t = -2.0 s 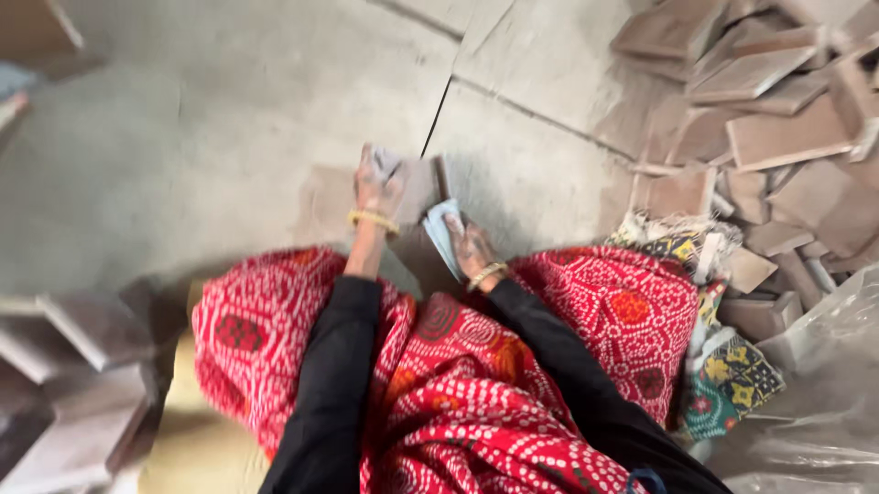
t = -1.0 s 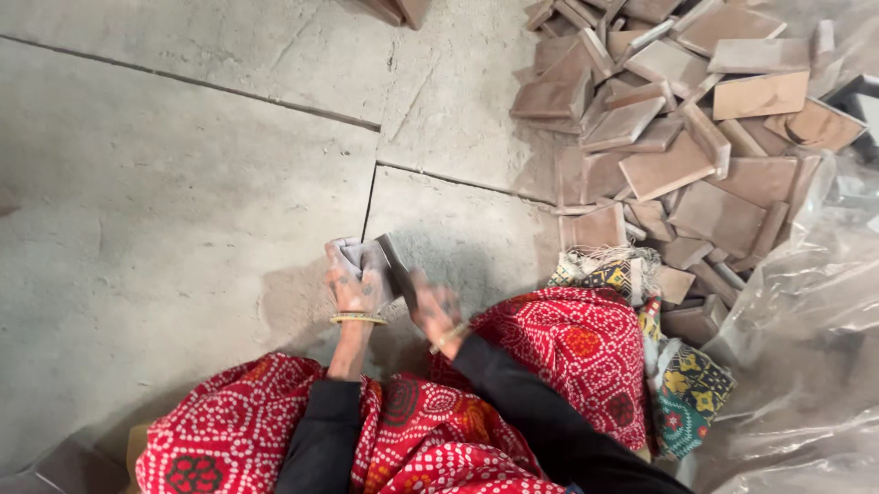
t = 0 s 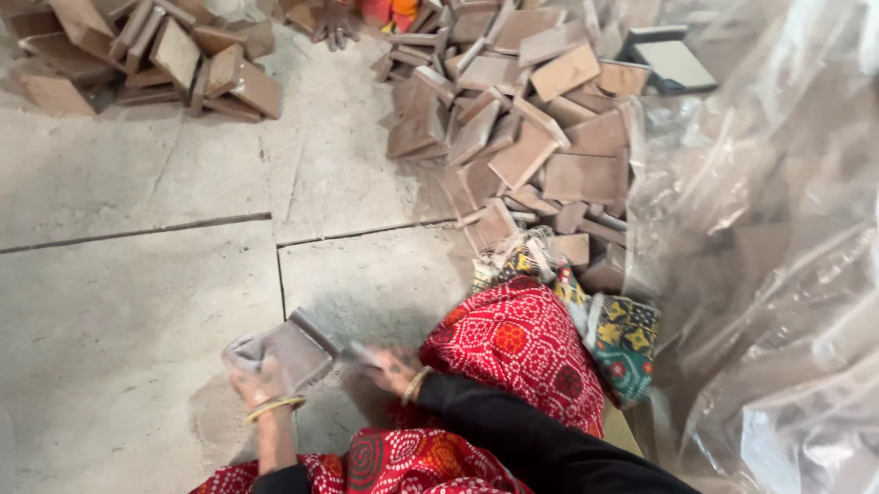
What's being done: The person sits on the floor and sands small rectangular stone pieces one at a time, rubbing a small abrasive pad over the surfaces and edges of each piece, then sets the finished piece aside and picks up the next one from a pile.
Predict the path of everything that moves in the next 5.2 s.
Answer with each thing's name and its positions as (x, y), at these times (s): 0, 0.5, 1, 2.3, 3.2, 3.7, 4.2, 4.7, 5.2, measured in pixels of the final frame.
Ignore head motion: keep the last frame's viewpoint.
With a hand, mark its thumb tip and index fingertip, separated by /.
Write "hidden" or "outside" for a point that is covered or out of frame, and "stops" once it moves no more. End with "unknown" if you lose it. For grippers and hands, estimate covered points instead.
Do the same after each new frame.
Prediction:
brown L-shaped stone piece: (290, 353) (302, 332) (309, 339) (313, 333) (303, 340) (320, 325) stops
pale blue abrasive pad: (357, 358) (393, 344) (334, 302) (334, 297) (301, 304) (403, 336) (385, 319) (369, 307) (368, 308)
left hand: (270, 345)/(249, 343) (306, 359)/(293, 339) (328, 353)/(306, 340) (324, 346)/(305, 334) (319, 356)/(300, 345) (332, 347)/(308, 338) (338, 341)/(316, 336) stops
right hand: (353, 369)/(357, 352) (386, 341)/(390, 335) (324, 303)/(334, 283) (323, 289)/(326, 285) (291, 286)/(309, 278) (397, 327)/(414, 324) (372, 311)/(389, 298) (358, 319)/(368, 292) (360, 314)/(362, 305)

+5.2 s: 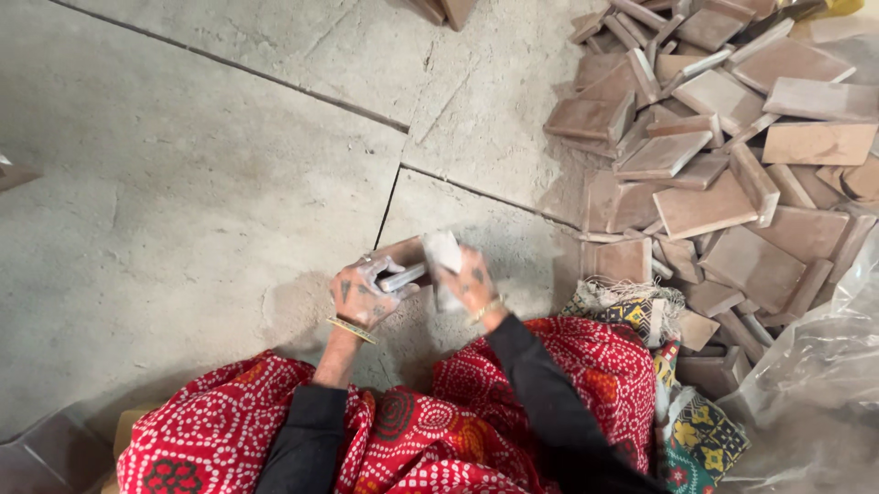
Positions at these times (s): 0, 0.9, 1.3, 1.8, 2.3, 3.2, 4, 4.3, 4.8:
brown L-shaped stone piece: (404, 265) (396, 268) (402, 258) (407, 246) (379, 275) (378, 281) (364, 293) (358, 289) (374, 285)
pale blue abrasive pad: (444, 265) (432, 255) (422, 230) (452, 282) (439, 294) (422, 285) (393, 265) (401, 288) (416, 301)
left hand: (412, 289)/(393, 271) (411, 289)/(395, 272) (412, 276)/(390, 258) (396, 261)/(384, 236) (355, 254)/(342, 228) (376, 264)/(342, 263) (367, 275)/(316, 272) (360, 262)/(323, 262) (365, 260)/(347, 264)
right hand: (434, 267)/(438, 258) (420, 245)/(425, 235) (408, 218)/(438, 202) (437, 278)/(456, 266) (436, 282)/(443, 274) (429, 275)/(437, 251) (405, 253)/(384, 233) (414, 279)/(399, 261) (411, 290)/(427, 288)

